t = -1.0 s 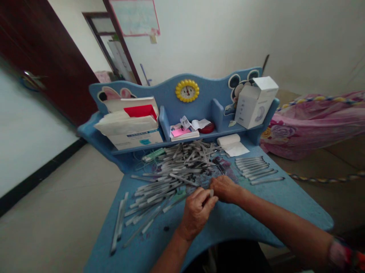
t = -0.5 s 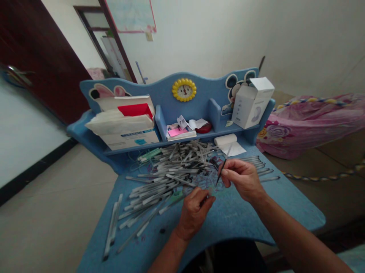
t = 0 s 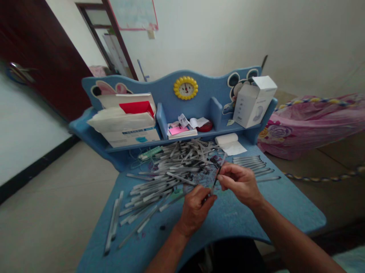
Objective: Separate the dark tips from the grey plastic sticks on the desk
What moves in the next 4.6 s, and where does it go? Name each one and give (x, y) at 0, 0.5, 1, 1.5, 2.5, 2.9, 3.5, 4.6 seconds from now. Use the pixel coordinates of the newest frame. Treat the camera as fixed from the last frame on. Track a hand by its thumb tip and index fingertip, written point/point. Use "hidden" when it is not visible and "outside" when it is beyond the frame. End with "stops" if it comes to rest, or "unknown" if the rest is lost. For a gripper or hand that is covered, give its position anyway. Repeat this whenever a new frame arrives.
grey plastic pen barrel: (206, 198) (198, 200) (114, 209) (195, 179) (207, 178) (208, 181) (211, 184) (212, 183)
small dark pen tip: (163, 227) (163, 227) (159, 236) (207, 179) (215, 166) (214, 172) hidden hidden
left hand: (214, 198)/(212, 202) (208, 200)/(207, 203) (126, 212)/(127, 213) (196, 184)/(197, 188) (209, 180)/(209, 183) (210, 184)/(208, 188) (212, 187)/(209, 193) (212, 186)/(208, 191)
right hand: (218, 178)/(220, 180) (215, 188)/(212, 187) (164, 238)/(162, 240) (207, 181)/(210, 177) (218, 170)/(215, 171) (218, 174)/(215, 178) (218, 178)/(222, 182) (217, 176)/(222, 183)

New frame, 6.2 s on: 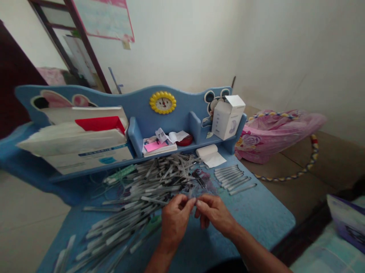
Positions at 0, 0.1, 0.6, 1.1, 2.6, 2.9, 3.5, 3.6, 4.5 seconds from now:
grey plastic pen barrel: (191, 202) (190, 214) (203, 203) hidden hidden hidden hidden hidden hidden
grey plastic pen barrel: hidden hidden hidden hidden (189, 193) (180, 201) (178, 207) (177, 208) (183, 207)
left hand: (194, 199)/(191, 208) (195, 198)/(192, 207) (194, 202)/(192, 197) (157, 196)/(157, 195) (179, 197)/(180, 196) (181, 195)/(183, 198) (180, 197)/(180, 200) (180, 198)/(180, 196) (188, 203)/(187, 201)
right hand: (196, 202)/(196, 212) (194, 210)/(193, 213) (207, 195)/(210, 202) unknown

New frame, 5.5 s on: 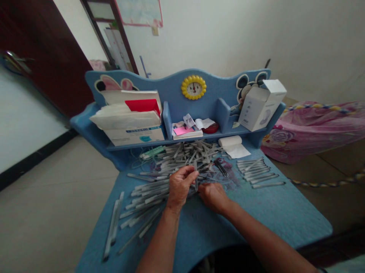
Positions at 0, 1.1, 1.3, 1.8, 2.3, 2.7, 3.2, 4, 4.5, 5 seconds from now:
grey plastic pen barrel: (196, 176) (208, 193) (209, 195) (212, 197) (213, 197) (210, 175) (201, 164) stops
small dark pen tip: hidden (226, 181) (227, 179) (227, 179) (225, 180) (216, 171) hidden hidden hidden hidden
left hand: (197, 173)/(195, 170) (214, 189)/(216, 187) (217, 192)/(218, 191) (221, 195)/(218, 198) (220, 195)/(220, 197) (210, 179)/(214, 182) (201, 168)/(204, 168) stops
right hand: (202, 193)/(200, 195) (227, 184)/(225, 179) (230, 182)/(228, 178) (228, 182)/(229, 179) (226, 183)/(227, 180) (217, 173)/(217, 171) (209, 160)/(208, 163) (207, 164)/(205, 162) (205, 161)/(209, 165) (204, 161)/(208, 166)

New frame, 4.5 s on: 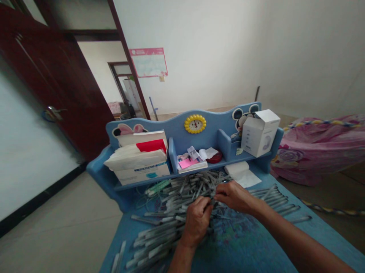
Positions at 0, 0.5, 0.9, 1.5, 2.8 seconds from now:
grey plastic pen barrel: (210, 201) (211, 201) (214, 202) (216, 200) (202, 198)
left hand: (212, 206)/(214, 208) (213, 206)/(216, 208) (215, 208)/(218, 208) (215, 208)/(217, 209) (208, 201)/(206, 204)
right hand: (217, 197)/(221, 202) (215, 197)/(220, 202) (218, 198)/(224, 204) (219, 196)/(228, 209) (223, 203)/(231, 217)

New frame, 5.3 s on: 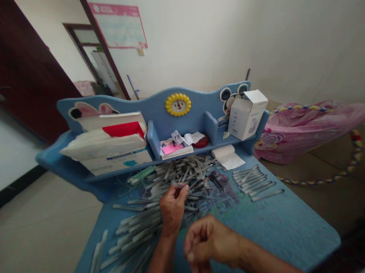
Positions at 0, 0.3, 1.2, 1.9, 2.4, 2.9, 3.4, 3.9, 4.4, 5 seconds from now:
grey plastic pen barrel: (179, 186) (179, 186) (175, 187) (172, 186) (174, 187) (177, 188) (187, 190) (191, 193) (194, 194) (200, 195)
translucent pen cap: hidden hidden hidden hidden hidden (206, 188) (206, 194) (206, 199) (207, 199) (206, 209)
left hand: (187, 187)/(185, 188) (185, 187)/(184, 188) (181, 186)/(180, 186) (181, 186)/(179, 185) (181, 185)/(179, 186) (183, 187)/(181, 186) (191, 190)/(189, 188) (194, 191)/(192, 191) (198, 192)/(196, 194) (204, 194)/(200, 202)

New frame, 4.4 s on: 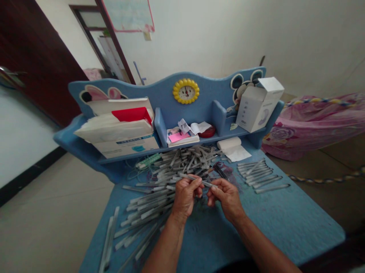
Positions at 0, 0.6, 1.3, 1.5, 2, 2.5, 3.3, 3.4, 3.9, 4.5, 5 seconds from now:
grey plastic pen barrel: (198, 180) (204, 181) (222, 193) (253, 167) (254, 166) hidden hidden hidden hidden hidden hidden
translucent pen cap: (210, 186) (209, 195) (216, 204) hidden hidden hidden hidden hidden hidden hidden hidden
thin dark pen refill: hidden hidden hidden hidden hidden hidden hidden (214, 185) (221, 183) (227, 184) (237, 183)
grey plastic pen barrel: hidden hidden hidden hidden hidden hidden hidden hidden (203, 171) (209, 169) (206, 179)
left hand: (202, 179)/(200, 180) (208, 181)/(204, 188) (218, 188)/(214, 201) (203, 178)/(203, 188) (189, 173)/(189, 183) (188, 173)/(189, 183) (186, 174)/(187, 183) (188, 175)/(188, 183) (202, 170)/(202, 173) (209, 176)/(206, 174) (208, 195)/(206, 191)
right hand: (213, 187)/(213, 187) (209, 198)/(211, 204) (228, 200)/(221, 199) (254, 176)/(247, 174) (261, 172)/(255, 172) (231, 181)/(229, 181) (215, 187)/(215, 188) (215, 189)/(215, 191) (222, 195)/(226, 200) (232, 193)/(228, 186) (239, 189)/(236, 184)

